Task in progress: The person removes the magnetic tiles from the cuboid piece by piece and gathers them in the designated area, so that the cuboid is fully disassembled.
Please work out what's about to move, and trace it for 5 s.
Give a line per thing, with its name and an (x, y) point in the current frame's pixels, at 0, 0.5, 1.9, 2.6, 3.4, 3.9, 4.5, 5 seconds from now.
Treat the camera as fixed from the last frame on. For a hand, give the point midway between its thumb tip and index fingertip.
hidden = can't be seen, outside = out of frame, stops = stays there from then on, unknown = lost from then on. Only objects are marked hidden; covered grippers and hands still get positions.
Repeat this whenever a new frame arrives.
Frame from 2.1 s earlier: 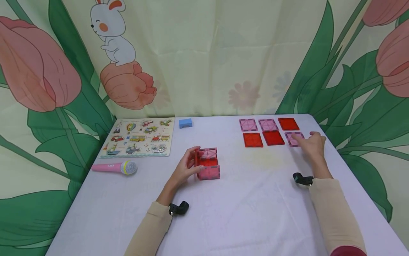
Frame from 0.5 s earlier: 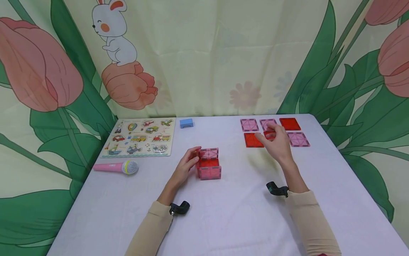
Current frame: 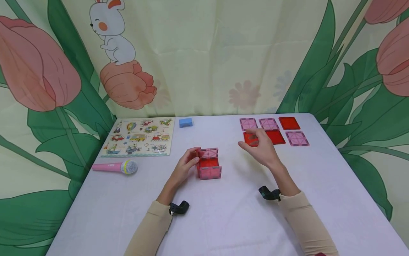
pink square magnetic tile: (210, 173) (210, 173) (210, 174) (217, 178) (234, 162) (245, 159) (256, 158) (259, 159)
right hand: (246, 137) (229, 150) (217, 176) (224, 178) (240, 159) (251, 153) (260, 151) (264, 151)

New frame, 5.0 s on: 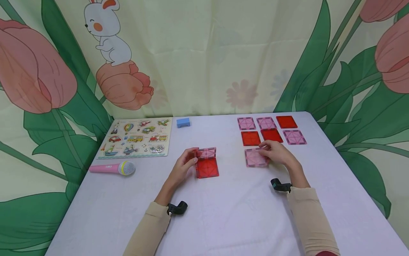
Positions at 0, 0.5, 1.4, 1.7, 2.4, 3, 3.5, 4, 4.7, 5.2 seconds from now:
right hand: (261, 150) (264, 151) (263, 147) (257, 145) (237, 142) (219, 148) (215, 153) (215, 152) (215, 151) (217, 150)

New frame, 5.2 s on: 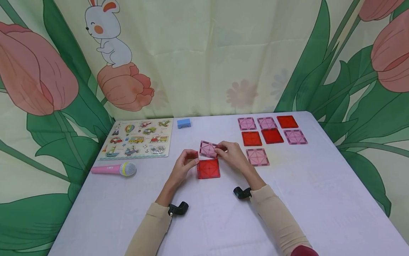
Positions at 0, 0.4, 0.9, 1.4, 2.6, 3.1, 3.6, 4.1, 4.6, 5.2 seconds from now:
pink square magnetic tile: (209, 149) (213, 145) (218, 146) (226, 145) (262, 137) (274, 139) (279, 148) (280, 152) stops
right hand: (217, 150) (220, 146) (226, 146) (234, 143) (272, 128) (286, 130) (288, 140) (288, 146) (286, 151) (287, 151)

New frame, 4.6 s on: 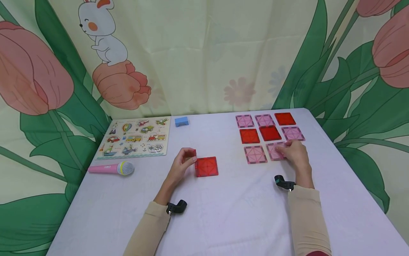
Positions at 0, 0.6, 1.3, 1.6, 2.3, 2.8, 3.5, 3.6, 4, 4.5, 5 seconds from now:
right hand: (284, 148) (285, 149) (279, 139) (270, 137) (251, 137) (236, 142) (217, 159) (215, 161) (214, 166) (214, 167) (218, 164)

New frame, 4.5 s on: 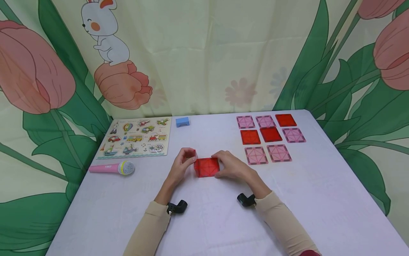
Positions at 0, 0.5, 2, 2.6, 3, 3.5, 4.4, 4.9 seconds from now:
red square magnetic tile: (209, 167) (214, 165) (221, 160) (221, 159) (221, 158) (227, 149) (259, 133) (274, 132)
right hand: (215, 167) (218, 165) (227, 156) (228, 158) (227, 157) (235, 148) (269, 130) (287, 128)

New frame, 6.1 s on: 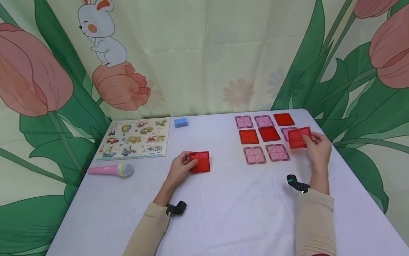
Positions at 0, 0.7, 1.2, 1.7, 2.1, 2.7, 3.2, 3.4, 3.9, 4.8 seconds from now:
red square magnetic tile: (300, 138) (303, 145) (303, 150) stops
red square magnetic tile: (199, 161) (200, 162) (199, 162) (199, 162) (199, 162) (201, 162) (204, 163) (210, 164) (226, 164) (248, 173)
left hand: (198, 158) (198, 159) (198, 158) (198, 157) (197, 157) (198, 157) (201, 157) (207, 158) (222, 161) (245, 169)
right hand: (312, 132) (317, 139) (318, 145) (314, 150) stops

